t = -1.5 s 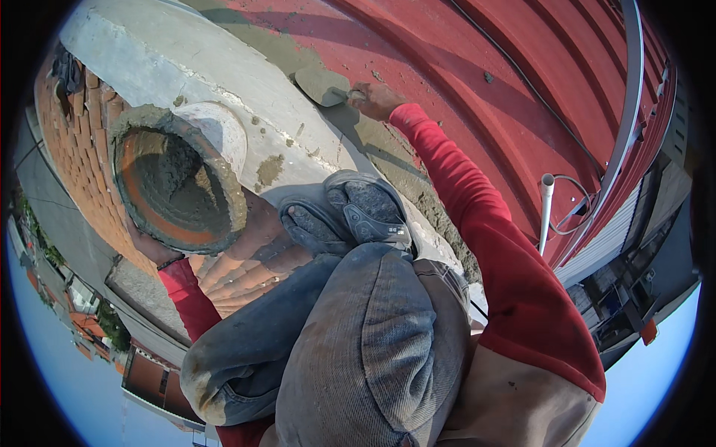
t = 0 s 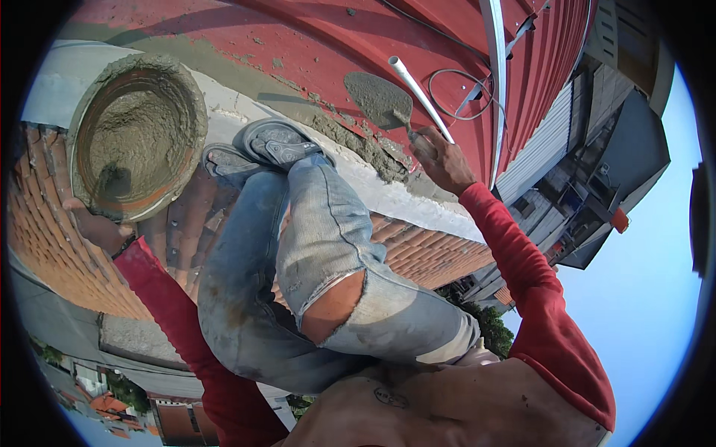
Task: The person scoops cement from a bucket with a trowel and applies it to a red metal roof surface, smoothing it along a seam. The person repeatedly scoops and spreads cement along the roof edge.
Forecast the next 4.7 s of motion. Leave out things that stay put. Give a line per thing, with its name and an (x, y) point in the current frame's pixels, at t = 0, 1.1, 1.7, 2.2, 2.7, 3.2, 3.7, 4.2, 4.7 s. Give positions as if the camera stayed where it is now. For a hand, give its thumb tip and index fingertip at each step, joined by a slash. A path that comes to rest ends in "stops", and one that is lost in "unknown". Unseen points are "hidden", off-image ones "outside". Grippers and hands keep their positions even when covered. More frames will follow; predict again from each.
orange cement bucket: (136, 136) (294, 223) (353, 202) (311, 192) (296, 188) (290, 192) (291, 196) (287, 198) (283, 194)
trowel with wooden handle: (389, 110) (444, 182) (349, 164) (381, 191) (399, 155) (374, 135) (380, 153) (369, 148) (323, 91)
left hand: (74, 204)/(87, 187) (245, 293)/(237, 267) (328, 226)/(322, 218) (280, 259)/(271, 234) (268, 260)/(258, 235) stops
right hand: (415, 150)/(421, 134) (463, 207)/(465, 198) (373, 168)/(370, 157) (410, 201)/(400, 185) (423, 170)/(419, 160) (392, 137)/(386, 124) (398, 151)/(401, 148) (390, 144)/(391, 136) (342, 83)/(348, 85)

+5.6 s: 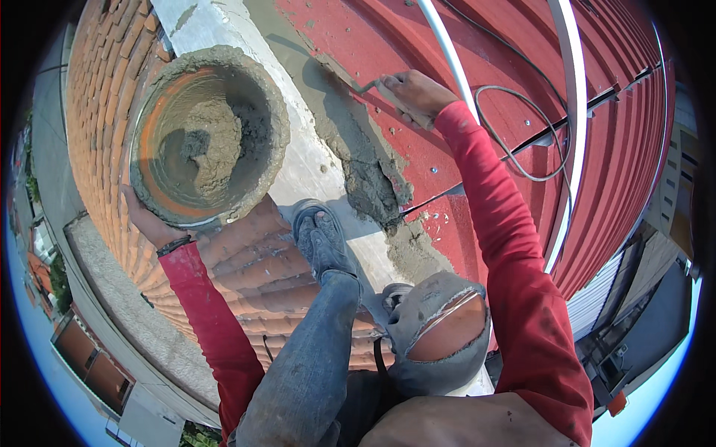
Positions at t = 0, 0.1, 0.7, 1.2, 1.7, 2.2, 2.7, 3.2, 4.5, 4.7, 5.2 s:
orange cement bucket: (209, 136) (217, 129) (201, 143) (205, 139) (214, 137) (216, 140) (216, 142) (249, 155) (255, 145) (240, 138) (249, 150)
trowel with wooden handle: (349, 83) (346, 66) (404, 180) (366, 136) (372, 170) (386, 172) (373, 166) (315, 68) (415, 219) (425, 196) (419, 239)
left hand: (124, 186)/(142, 163) (125, 184)/(143, 160) (119, 192)/(137, 168) (119, 186)/(137, 160) (118, 184)/(137, 157) (121, 184)/(140, 158) (123, 181)/(142, 156) (156, 185)/(186, 166) (144, 195)/(161, 170) (140, 197)/(159, 175) (151, 214)/(167, 192)
right hand: (388, 80)/(396, 99) (367, 65)/(380, 80) (443, 192)/(447, 194) (407, 145)/(406, 137) (427, 206)/(426, 184) (434, 202)/(435, 183) (413, 203)/(420, 193) (387, 123)/(379, 98) (443, 254)/(437, 247) (455, 224)/(450, 217) (433, 262)/(444, 250)

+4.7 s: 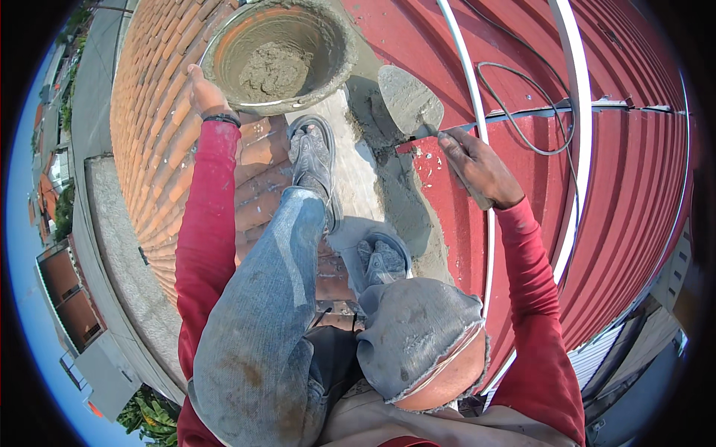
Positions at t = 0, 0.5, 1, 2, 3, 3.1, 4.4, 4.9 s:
orange cement bucket: (281, 56) (285, 60) (297, 77) (291, 81) (286, 85) stops
trowel with wooden handle: (418, 114) (409, 162) (417, 115) (407, 184) (393, 172) (401, 180) (413, 101) (408, 135)
left hand: (190, 64)/(208, 65) (192, 72)/(209, 78) (210, 74)/(231, 68) (197, 82)/(217, 74) (195, 83)/(214, 77) stops
right hand: (444, 142)/(443, 148) (420, 188)/(434, 185) (437, 175)/(445, 153) (449, 194)/(428, 211) (419, 206)/(427, 198) (427, 211)/(435, 203) (422, 127)/(434, 124) (443, 165)/(449, 154)

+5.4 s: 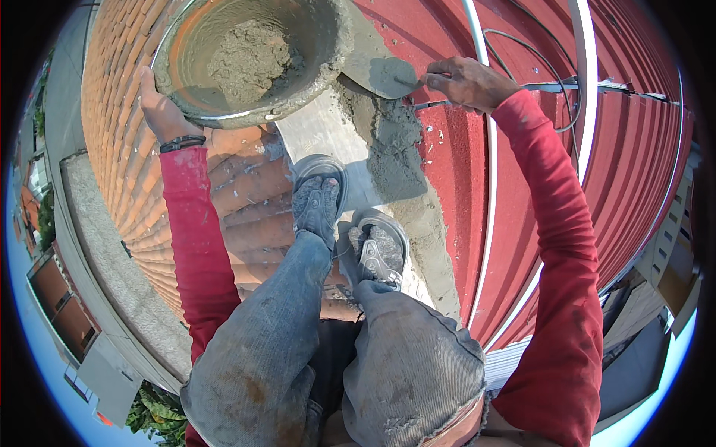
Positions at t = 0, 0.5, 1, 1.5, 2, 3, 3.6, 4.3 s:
orange cement bucket: (253, 56) (250, 52) (254, 47) (257, 42) (252, 48) (260, 48) (254, 54) (263, 51)
trowel with wooden handle: (389, 74) (371, 65) (398, 131) (409, 59) (435, 159) (415, 145) (424, 188) (430, 176)
left hand: (146, 71)/(172, 51) (151, 52)/(174, 39) (148, 58)/(170, 46) (148, 53)/(175, 39) (146, 65)/(173, 48) (152, 52)/(177, 39) (144, 55)/(174, 45) (153, 52)/(178, 36)
right hand: (429, 84)/(431, 83) (409, 80)/(411, 72) (444, 163)/(447, 157) (429, 59)/(425, 80) (458, 160)/(456, 186) (447, 186)/(453, 178) (448, 220)/(456, 207) (454, 213)/(455, 216)

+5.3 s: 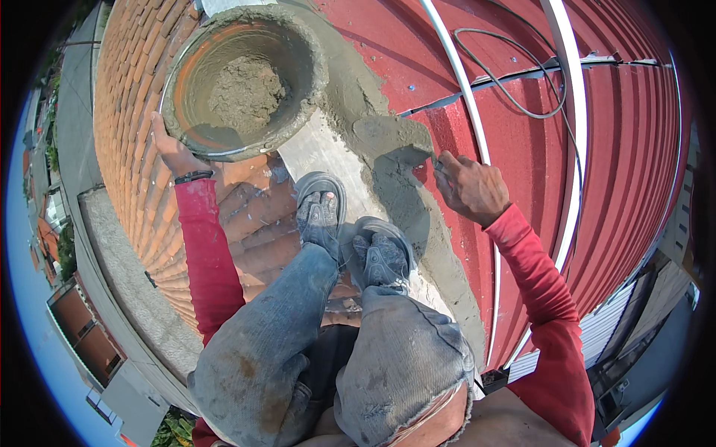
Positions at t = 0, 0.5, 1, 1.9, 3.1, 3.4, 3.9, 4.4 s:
orange cement bucket: (244, 83) (248, 81) (230, 94) (198, 38) (206, 37) (207, 35) (212, 34) (211, 26)
trowel with wooden handle: (403, 143) (429, 107) (403, 124) (306, 2) (322, 27) (356, 78) (327, 15) (338, 6)
left hand: (156, 113)/(179, 91) (157, 112)/(179, 91) (138, 129)/(161, 109) (116, 66)/(136, 55) (130, 58)/(147, 49) (133, 54)/(148, 47) (136, 50)/(152, 44) (139, 42)/(155, 37)
right hand: (442, 179)/(447, 164) (463, 136)/(467, 129) (425, 132)/(429, 149) (318, 4)/(326, 9) (345, 28)/(347, 27) (398, 78)/(395, 63) (344, 12)/(354, 25) (388, 12)/(389, 9)

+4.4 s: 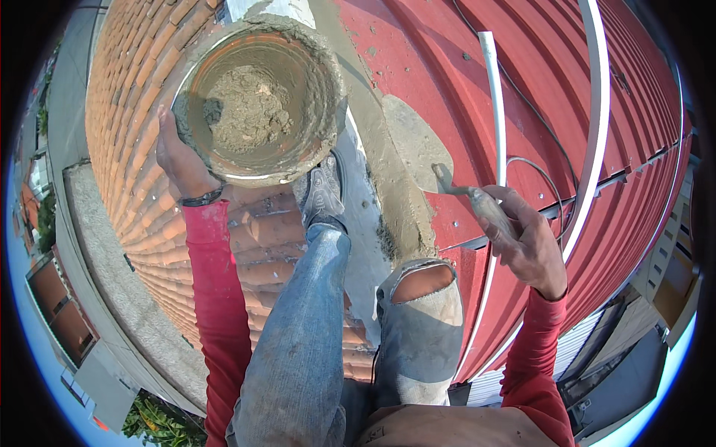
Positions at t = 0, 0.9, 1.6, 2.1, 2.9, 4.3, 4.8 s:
orange cement bucket: (260, 103) (251, 92) (245, 105) stops
trowel with wooden handle: (432, 163) (327, 107) (369, 5) (349, 34) (341, 31) (395, 149) (354, 41)
left hand: (162, 113)/(180, 98) (156, 120)/(177, 100) (144, 135)/(168, 115) (143, 133)/(166, 115) (143, 130)/(166, 113) (142, 121)/(163, 106) (141, 125)/(160, 110)
right hand: (481, 216)/(478, 192) (391, 180)/(380, 140) (364, 33)/(374, 27) (367, 30)/(372, 39) (353, 29)/(362, 37) (427, 164)/(429, 150) (370, 40)/(382, 60)

